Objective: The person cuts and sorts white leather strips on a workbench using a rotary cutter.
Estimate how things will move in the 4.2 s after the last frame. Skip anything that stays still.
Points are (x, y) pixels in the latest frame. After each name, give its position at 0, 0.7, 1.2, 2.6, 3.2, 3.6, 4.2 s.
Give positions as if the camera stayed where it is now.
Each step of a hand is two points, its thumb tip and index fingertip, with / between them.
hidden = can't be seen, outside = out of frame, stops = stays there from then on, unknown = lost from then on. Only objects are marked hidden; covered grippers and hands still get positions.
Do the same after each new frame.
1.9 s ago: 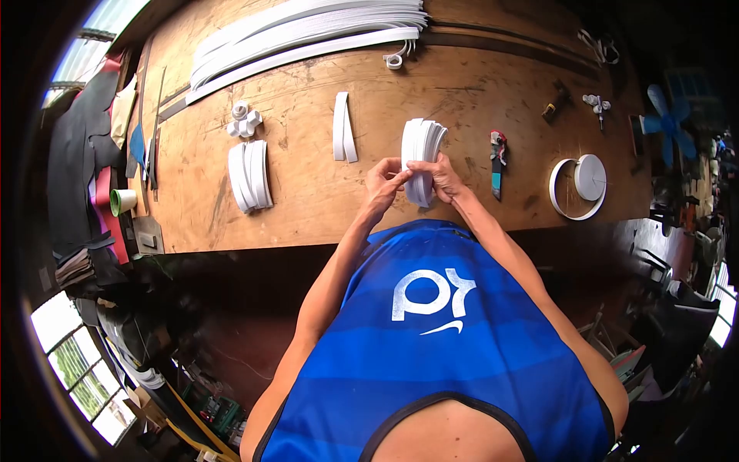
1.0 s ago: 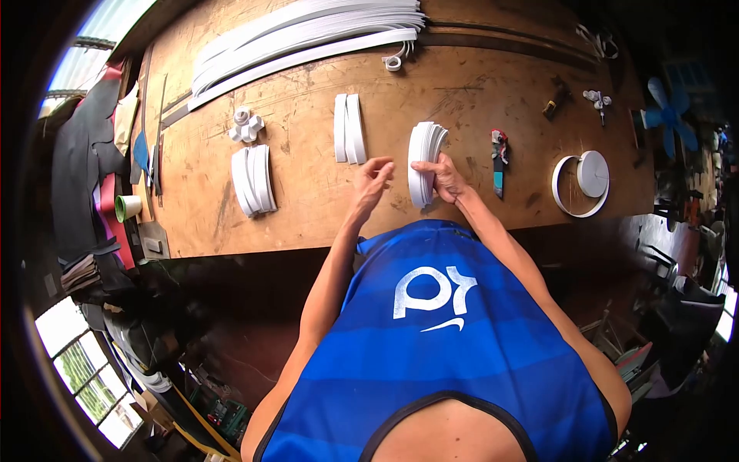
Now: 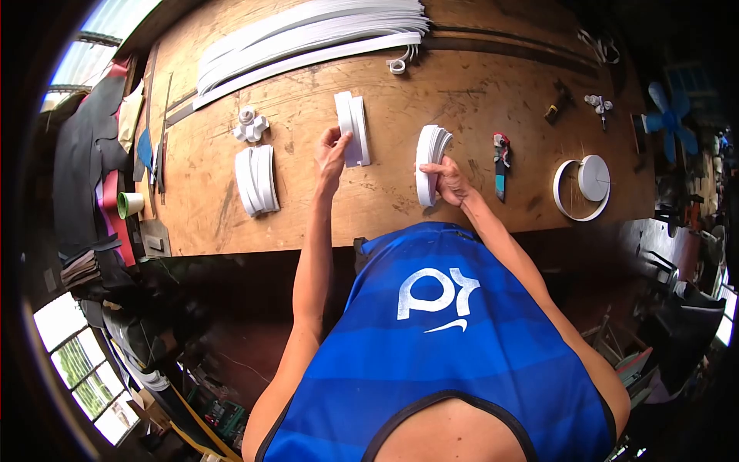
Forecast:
left hand: (351, 134)/(350, 131) (408, 171)/(408, 167) (396, 157)/(394, 154) (328, 136)/(327, 132) (355, 158)/(350, 151) (378, 158)/(376, 152) (349, 151)/(344, 145)

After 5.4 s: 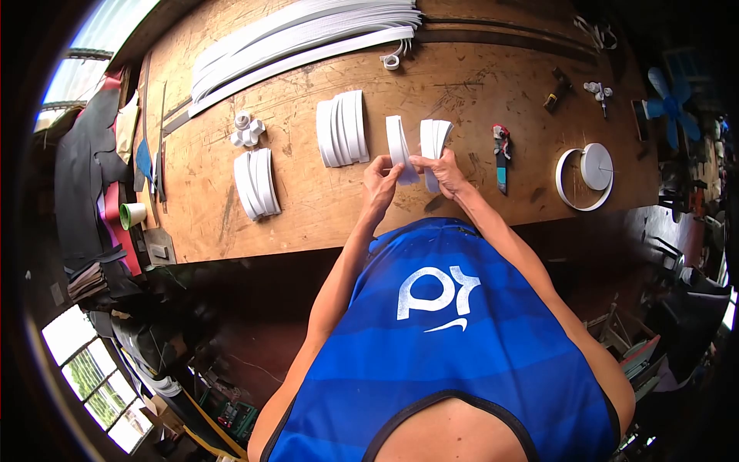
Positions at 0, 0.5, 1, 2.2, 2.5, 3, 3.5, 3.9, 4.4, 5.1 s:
bundle of short white leather strips: (433, 150) (437, 152) (428, 153) (424, 158) (417, 159) (429, 157) (426, 152) (425, 160) stops
short white leather strip: (398, 148) (340, 124) hidden hidden hidden hidden hidden hidden hidden hidden
short white leather strip: hidden hidden hidden hidden hidden (414, 160) (404, 153) (352, 142) hidden hidden
left hand: (401, 163)/(399, 162) (344, 134)/(341, 127) (378, 155)/(377, 149) (344, 126)/(338, 116) (369, 151)/(369, 146) (407, 167)/(409, 165) (403, 158)/(398, 150) (353, 147)/(355, 144) (325, 139)/(313, 135) (362, 144)/(362, 143)

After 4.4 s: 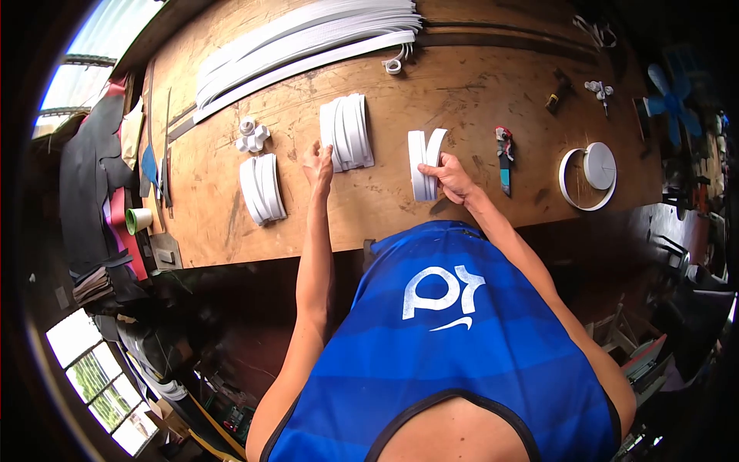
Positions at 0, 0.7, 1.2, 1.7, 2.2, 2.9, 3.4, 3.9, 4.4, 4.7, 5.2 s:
short white leather strip: hidden hidden hidden (383, 159) (384, 146) (400, 162) (311, 110) (307, 134) (307, 134) hidden hidden
short white leather strip: hidden hidden hidden hidden hidden hidden hidden hidden (380, 156) (332, 117) hidden
left hand: (330, 144)/(318, 141) (366, 149)/(366, 147) (338, 143)/(333, 139) (387, 160)/(385, 157) (383, 150)/(381, 142) (399, 165)/(399, 161) (311, 119)/(306, 106) (360, 158)/(357, 153) (380, 160)/(379, 155) (335, 127)/(328, 119) (363, 181)/(364, 177)
right hand: (419, 166)/(416, 159) (418, 166)/(413, 153) (416, 168)/(413, 158) (414, 167)/(413, 158) (418, 161)/(413, 153) (417, 156)/(406, 155) (425, 154)/(416, 149) (421, 156)/(413, 153) (416, 159)/(413, 155) (431, 157)/(425, 155) (500, 167)/(495, 166)

